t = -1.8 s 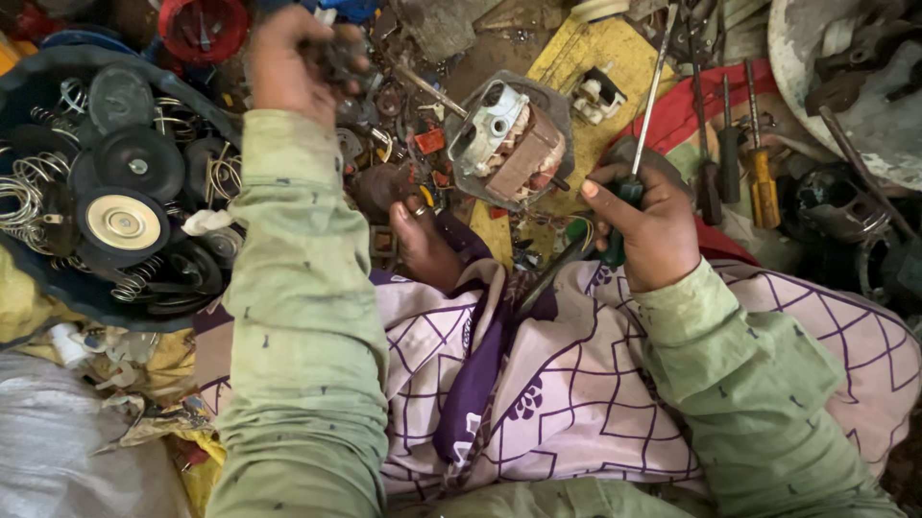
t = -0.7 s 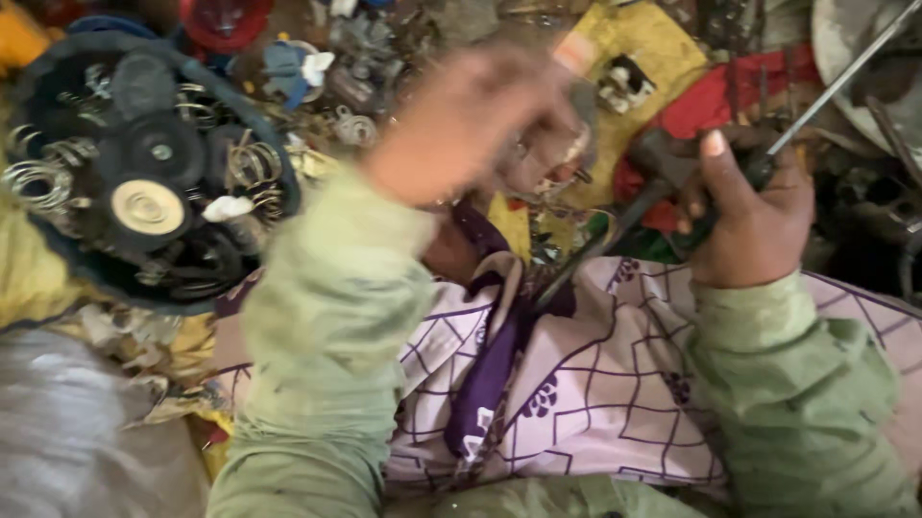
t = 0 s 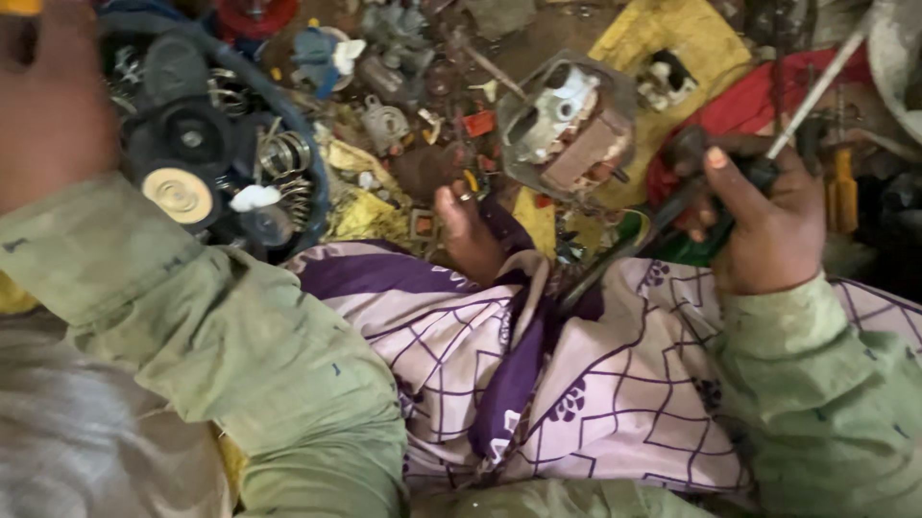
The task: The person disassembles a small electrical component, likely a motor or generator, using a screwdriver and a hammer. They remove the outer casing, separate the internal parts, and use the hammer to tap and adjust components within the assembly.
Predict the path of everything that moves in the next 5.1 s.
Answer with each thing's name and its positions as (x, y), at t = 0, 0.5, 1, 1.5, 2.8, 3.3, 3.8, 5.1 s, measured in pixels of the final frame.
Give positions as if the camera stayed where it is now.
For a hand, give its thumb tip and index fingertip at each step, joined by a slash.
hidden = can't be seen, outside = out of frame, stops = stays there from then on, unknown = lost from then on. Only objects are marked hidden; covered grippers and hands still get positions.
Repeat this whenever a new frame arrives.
green-handled screwdriver: (764, 168) (717, 159) (725, 159) (713, 159) (704, 162) stops
small reddish washer: hidden hidden hidden (430, 43) (513, 33) (502, 57) (490, 54) hidden
left hand: outside/(74, 24) (405, 52)/(397, 45) (432, 68)/(439, 73) (412, 28)/(419, 37) (505, 55)/(501, 45) (498, 68)/(500, 51) (491, 58)/(495, 39) (455, 49)/(459, 47)
right hand: (718, 161)/(719, 146) (704, 190)/(729, 118) (709, 179)/(728, 122) (698, 182)/(714, 128) (692, 183)/(703, 129) stops

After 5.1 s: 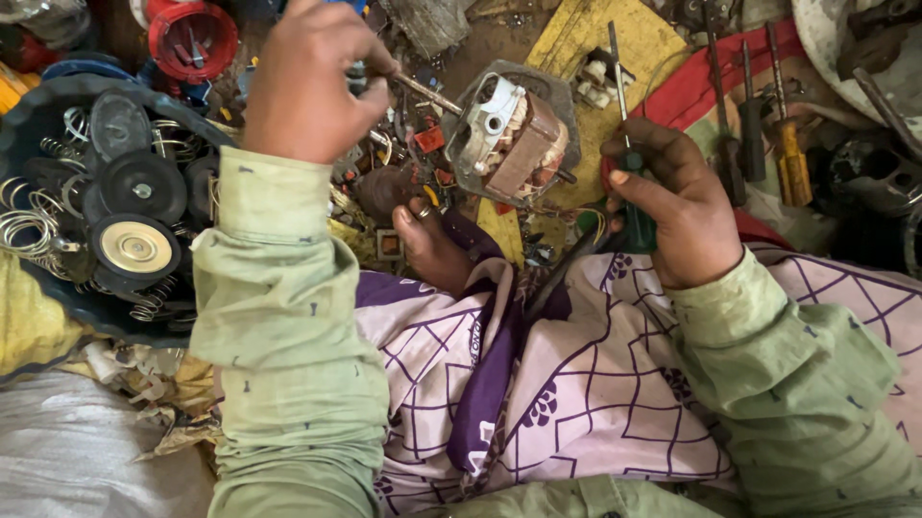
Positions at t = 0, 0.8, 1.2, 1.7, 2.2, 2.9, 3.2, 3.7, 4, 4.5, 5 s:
left hand: (375, 79)/(378, 78) (388, 90)/(393, 73) (394, 95)/(400, 69) (394, 88)/(402, 57) (394, 81)/(407, 59) (401, 84)/(403, 52) (401, 98)/(410, 57) (401, 93)/(400, 77) (403, 97)/(405, 74) (392, 107)/(403, 64) (394, 70)/(395, 64)

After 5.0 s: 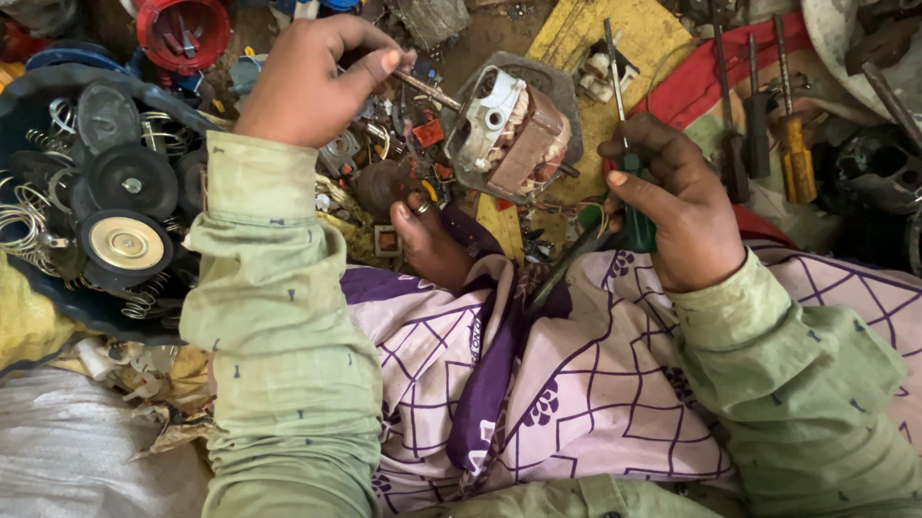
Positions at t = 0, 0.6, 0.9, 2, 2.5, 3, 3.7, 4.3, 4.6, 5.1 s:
green-handled screwdriver: (628, 161) (630, 162) (629, 161) (630, 160) (633, 162) (632, 157) (639, 145) (661, 154) (662, 150) (697, 147)
small reddish washer: (403, 60) (383, 74) (389, 67) (415, 82) (415, 82) (415, 82) (415, 82) hidden hidden hidden
left hand: (392, 61)/(393, 55) (369, 57)/(387, 52) (380, 78)/(391, 46) (385, 88)/(381, 40) (311, 9)/(315, 11) (351, 206)/(330, 182) (449, 256)/(421, 252) (448, 245)/(443, 207) (481, 276)/(436, 246) (509, 293)/(486, 244)
right hand: (622, 178)/(623, 130) (622, 180)/(626, 129) (620, 178)/(625, 130) (623, 176)/(628, 127) (625, 179)/(633, 130) (613, 181)/(625, 139) (613, 187)/(630, 142) (628, 192)/(651, 146) (625, 187)/(658, 141) (659, 182)/(699, 128)

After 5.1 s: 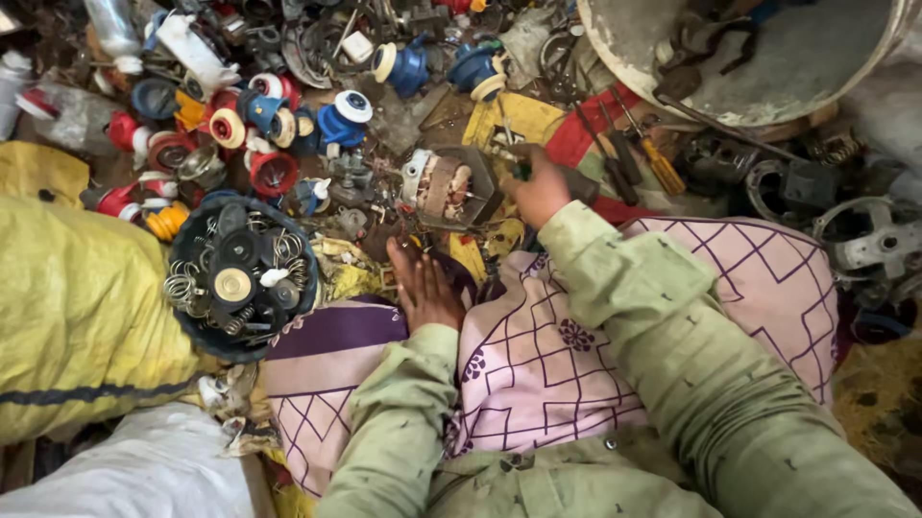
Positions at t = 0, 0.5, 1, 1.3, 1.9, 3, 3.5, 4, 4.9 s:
green-handled screwdriver: (514, 155) (607, 154) (583, 154) (576, 150) (575, 152) (487, 157) (502, 165) (502, 159) (494, 172)
small electric motor: (438, 184) (438, 184) (438, 184) (438, 184) (438, 184) (441, 182) (460, 194) (445, 192) (429, 179)
small reddish washer: hidden hidden hidden hidden hidden (379, 165) (439, 186) (429, 182) hidden
left hand: (457, 287)/(434, 253) (444, 273)/(416, 243) (448, 289)/(440, 256) (432, 285)/(429, 288) (463, 282)/(441, 274) (393, 166)/(407, 172) (462, 213)/(421, 151) (452, 209)/(398, 135) (431, 184)/(379, 138)
right hand: (500, 179)/(512, 146) (595, 170)/(600, 127) (580, 171)/(582, 130) (567, 169)/(577, 131) (565, 168)/(575, 131) (460, 162)/(474, 150) (480, 163)/(485, 156) (478, 156)/(483, 152) (473, 171)/(478, 167)

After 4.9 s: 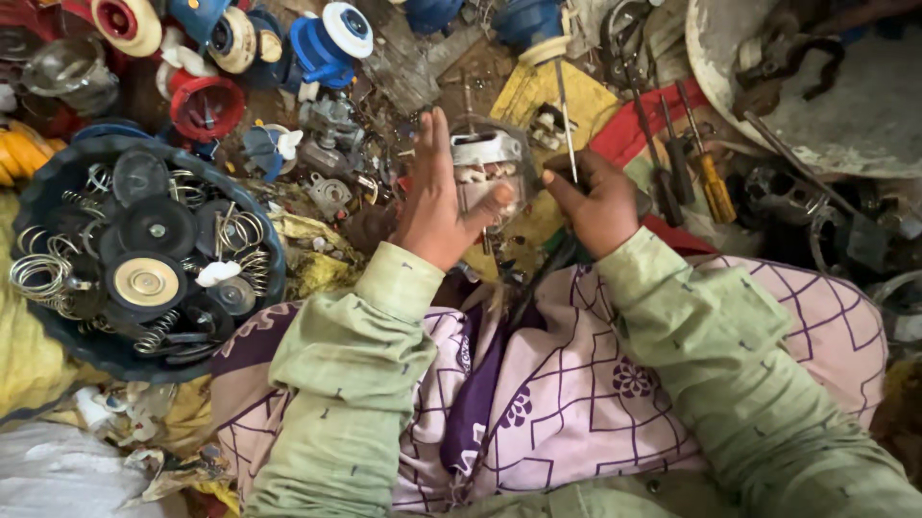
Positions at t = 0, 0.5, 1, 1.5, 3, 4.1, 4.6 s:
green-handled screwdriver: (576, 184) (571, 183) (588, 165) (581, 178) (541, 188) (552, 184) (561, 172)
left hand: (510, 197)/(433, 112) (509, 210)/(432, 157) (509, 234)/(430, 139) (475, 230)/(439, 139) (471, 232)/(422, 144) (475, 232)/(430, 144) (471, 229)/(435, 144)
right hand: (549, 178)/(551, 171) (551, 190)/(556, 152) (575, 160)/(572, 135) (565, 171)/(564, 173) (533, 198)/(538, 166) (539, 192)/(549, 165) (552, 188)/(569, 132)

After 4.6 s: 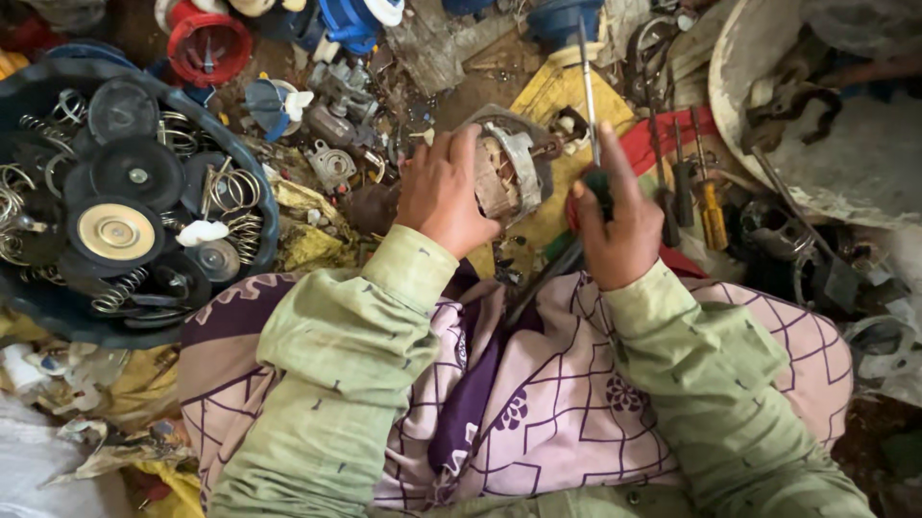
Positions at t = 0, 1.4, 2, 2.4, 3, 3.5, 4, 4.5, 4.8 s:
green-handled screwdriver: (596, 176) (570, 172) (566, 171) (572, 179) (604, 192) (548, 182) (519, 203) (509, 214) (513, 210)
small electric motor: (500, 171) (503, 176) (503, 176) (503, 177) (503, 177) (496, 181) (485, 186) (506, 168) (502, 165)
left hand: (492, 221)/(472, 127) (505, 225)/(482, 131) (510, 221)/(483, 129) (512, 221)/(483, 127) (511, 227)/(482, 130) (491, 240)/(455, 112) (455, 249)/(435, 140) (467, 204)/(431, 205) (473, 192)/(438, 183)
right hand: (584, 190)/(611, 137) (566, 202)/(563, 156) (565, 202)/(566, 151) (560, 197)/(562, 153) (636, 191)/(594, 143) (547, 220)/(555, 161) (529, 243)/(525, 190) (512, 261)/(518, 207) (520, 257)/(517, 200)

